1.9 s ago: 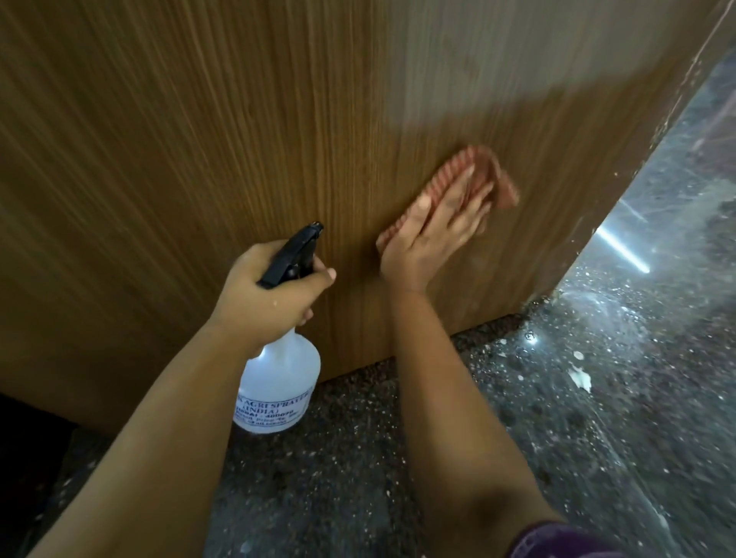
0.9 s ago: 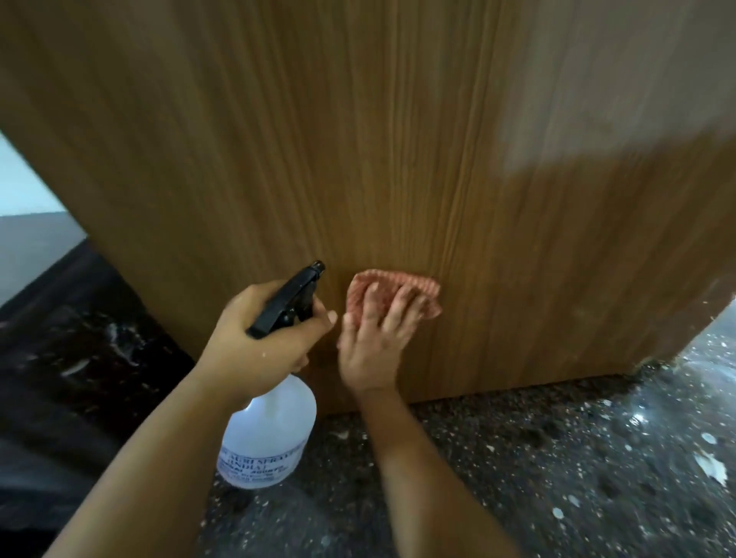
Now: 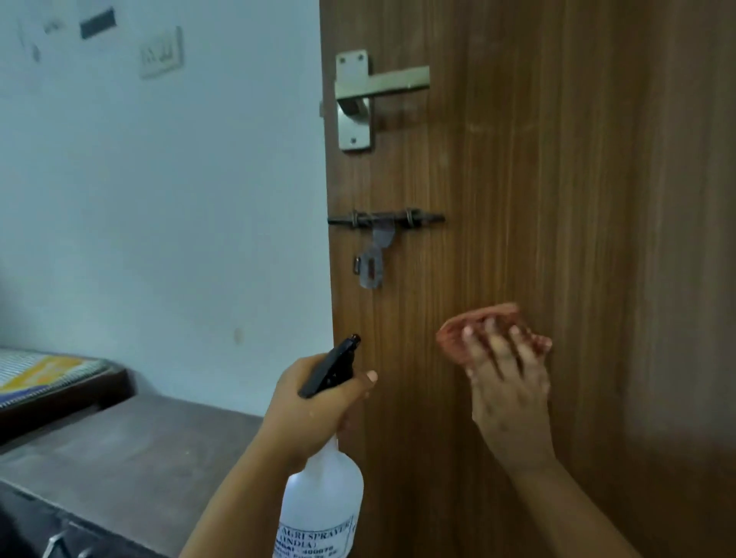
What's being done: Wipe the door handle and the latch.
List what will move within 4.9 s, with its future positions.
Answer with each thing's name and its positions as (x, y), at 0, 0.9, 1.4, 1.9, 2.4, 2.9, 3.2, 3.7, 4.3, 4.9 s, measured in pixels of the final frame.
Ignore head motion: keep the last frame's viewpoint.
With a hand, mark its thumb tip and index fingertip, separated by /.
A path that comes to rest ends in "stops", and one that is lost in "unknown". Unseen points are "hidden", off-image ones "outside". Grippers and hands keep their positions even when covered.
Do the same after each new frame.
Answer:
white spray bottle with black trigger: (322, 477) (288, 409) (299, 397) (308, 352) (308, 357) (268, 374) (279, 366) (273, 344) (283, 352) (336, 376)
red checkered cloth: (485, 329) (388, 272) (382, 245) (451, 215) (415, 219) (353, 262) (381, 249) (395, 238) (342, 229) (474, 208)
dark metal sliding latch bolt: (385, 221) (385, 221) (385, 221) (385, 221) (385, 221) (385, 221) (385, 221) (385, 221) (439, 220) (396, 220)
left hand: (371, 373)/(353, 391) (332, 306)/(324, 324) (345, 294)/(335, 311) (356, 253)/(349, 274) (355, 252)/(346, 268) (319, 271)/(311, 289) (325, 268)/(318, 284) (328, 247)/(319, 256) (329, 259)/(320, 270) (381, 288)/(371, 249)
right hand: (477, 370)/(474, 327) (388, 315)/(383, 276) (388, 291)/(382, 249) (462, 201)/(461, 175) (415, 225)/(418, 197) (358, 284)/(351, 244) (372, 270)/(379, 239) (400, 221)/(407, 196) (328, 219)/(336, 200) (472, 162)/(492, 141)

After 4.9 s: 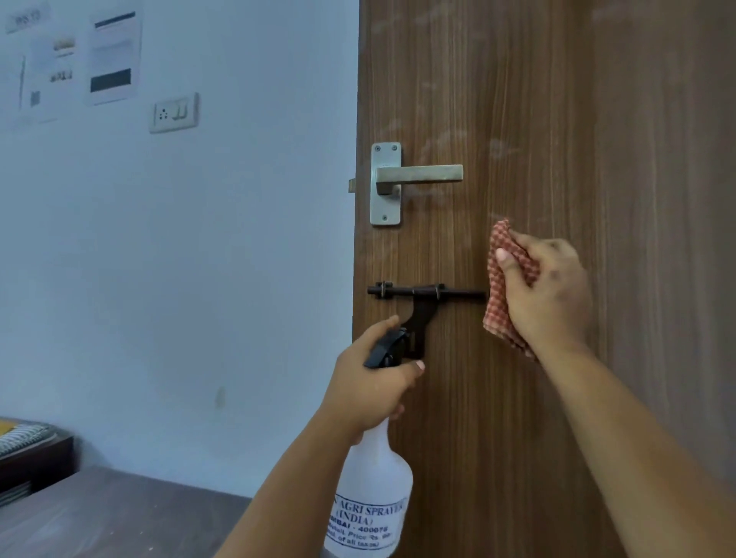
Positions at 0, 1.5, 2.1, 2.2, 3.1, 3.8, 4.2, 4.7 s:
white spray bottle with black trigger: (371, 460) (380, 442) (359, 445) (355, 448) (335, 471) (320, 477) (313, 506) (338, 476)
red checkered cloth: (504, 288) (441, 354) (421, 346) (416, 342) (401, 306) (359, 308) (403, 381) (499, 330)
left hand: (417, 363)/(405, 322) (419, 358)/(419, 319) (403, 356)/(407, 353) (401, 357)/(404, 354) (367, 380)/(364, 382) (347, 381)/(347, 381) (349, 408)/(348, 410) (402, 359)/(387, 375)
right hand: (505, 248)/(518, 230) (453, 329)/(461, 316) (411, 291)/(397, 313) (405, 298)/(400, 312) (411, 318)/(418, 293) (386, 331)/(366, 306) (415, 412)/(386, 384) (520, 298)/(519, 273)

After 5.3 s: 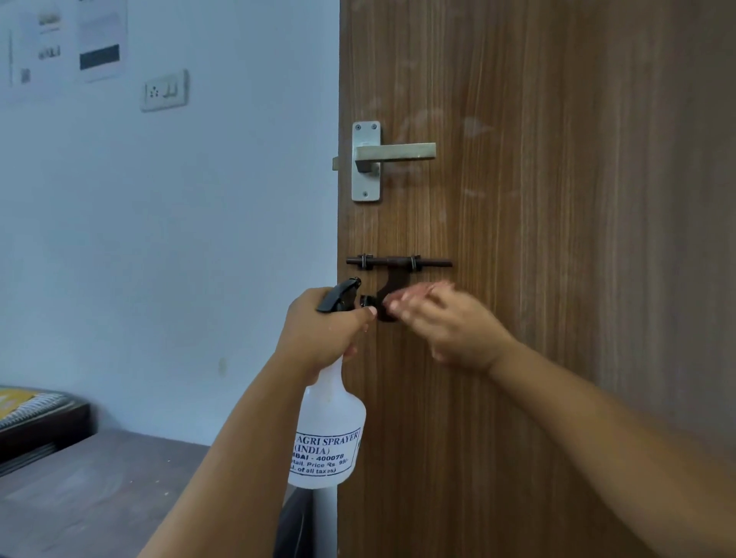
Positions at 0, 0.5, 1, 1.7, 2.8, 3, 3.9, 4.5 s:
white spray bottle with black trigger: (328, 400) (339, 397) (319, 381) (334, 378) (324, 382) (314, 394) (311, 409) (318, 431)
red checkered cloth: (416, 293) (420, 284) (455, 247) (435, 334) (421, 276) (441, 267) (404, 351) (405, 397)
left hand: (369, 306)/(358, 316) (379, 304)/(367, 311) (372, 290)/(358, 298) (378, 289)/(369, 297) (363, 306)/(353, 303) (354, 320)/(349, 316) (341, 334)/(340, 333) (348, 347)/(348, 346)
right hand: (427, 330)/(398, 299) (419, 279)/(413, 244) (455, 220)/(461, 188) (450, 378)/(414, 334) (391, 241)/(376, 248) (416, 231)/(402, 238) (414, 387)/(384, 356) (416, 433)/(388, 400)

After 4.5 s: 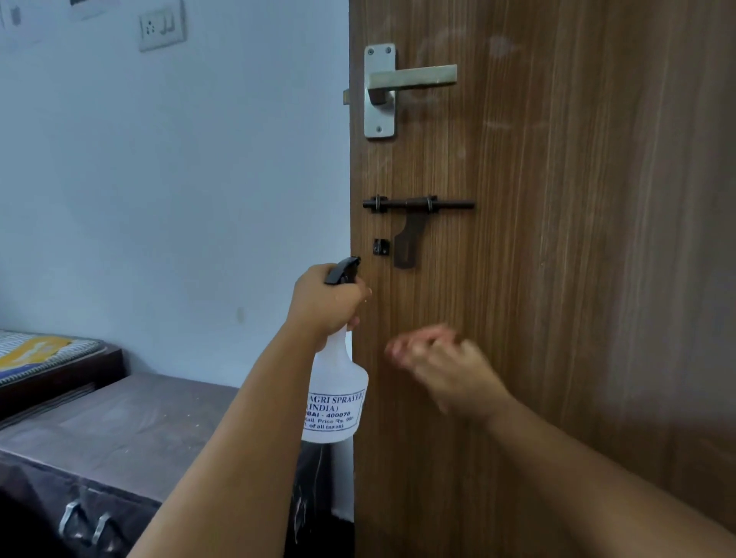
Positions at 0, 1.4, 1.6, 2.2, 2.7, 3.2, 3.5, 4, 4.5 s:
white spray bottle with black trigger: (335, 366) (346, 376) (345, 430) (346, 412) (396, 208) (352, 6) (317, 28) outside (302, 32)
red checkered cloth: (419, 339) (393, 306) (379, 369) (370, 330) (419, 207) outside (474, 14) (367, 58) (368, 50)
left hand: (362, 288)/(362, 287) (375, 307)/(373, 306) (372, 358)/(369, 360) (360, 347)/(356, 358) (413, 186)/(412, 181) (382, 22)/(379, 2) (370, 21)/(362, 22) (337, 4)/outside (351, 26)/(345, 32)
right hand: (428, 373)/(402, 342) (397, 299)/(396, 267) (390, 360)/(383, 332) (375, 340)/(370, 322) (427, 195)/(420, 205) outside outside/(483, 9) (386, 75)/(358, 50) (387, 67)/(374, 47)

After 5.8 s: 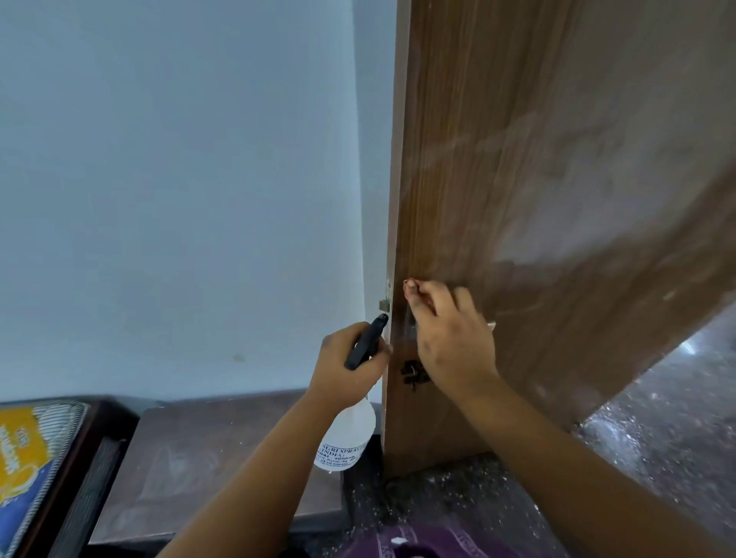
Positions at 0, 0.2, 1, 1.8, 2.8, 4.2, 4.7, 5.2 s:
white spray bottle with black trigger: (348, 414) (343, 419) (330, 420) (350, 416) (348, 418) (330, 425) (336, 425) (355, 421)
red checkered cloth: (411, 285) (418, 303) (503, 398) (423, 376) (423, 376) (432, 372) (442, 381) (449, 379)
left hand: (384, 344)/(379, 353) (378, 349)/(376, 351) (375, 351)/(373, 355) (401, 355)/(397, 355) (401, 353)/(397, 355) (380, 354)/(377, 357) (389, 355)/(385, 355) (407, 353)/(404, 351)
right hand: (426, 322)/(415, 284) (401, 335)/(409, 303) (515, 349)/(517, 351) (427, 341)/(427, 309) (437, 346)/(437, 315) (415, 328)/(414, 318) (423, 335)/(424, 320) (433, 329)/(426, 320)

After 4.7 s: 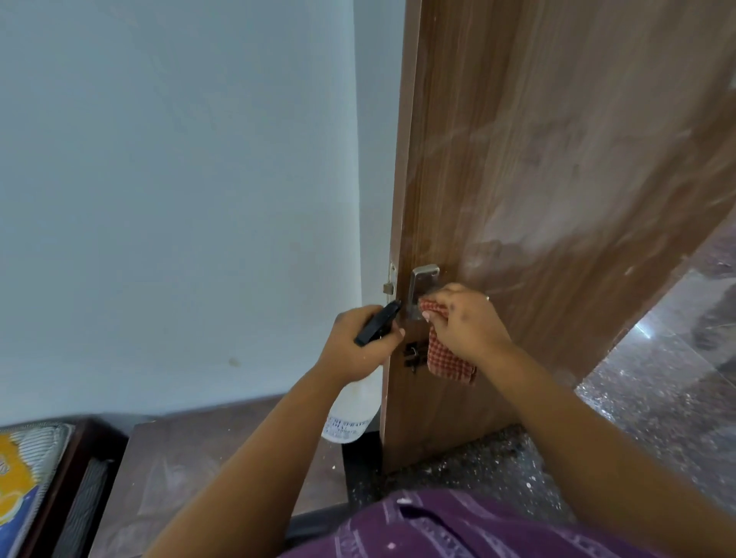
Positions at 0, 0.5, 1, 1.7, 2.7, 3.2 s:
white spray bottle with black trigger: (355, 394) (372, 390) (362, 382) (355, 372) (406, 399) (421, 402)
red checkered cloth: (446, 349) (452, 346) (446, 308) (449, 321) (443, 303) (465, 306)
left hand: (399, 326)/(394, 327) (414, 325)/(411, 323) (404, 316)/(401, 316) (399, 314)/(397, 311) (439, 337)/(431, 298) (440, 339)/(429, 306)
right hand: (427, 308)/(425, 296) (435, 303)/(427, 297) (444, 266)/(447, 266) (435, 289)/(429, 280) (438, 267)/(423, 259) (453, 265)/(441, 264)

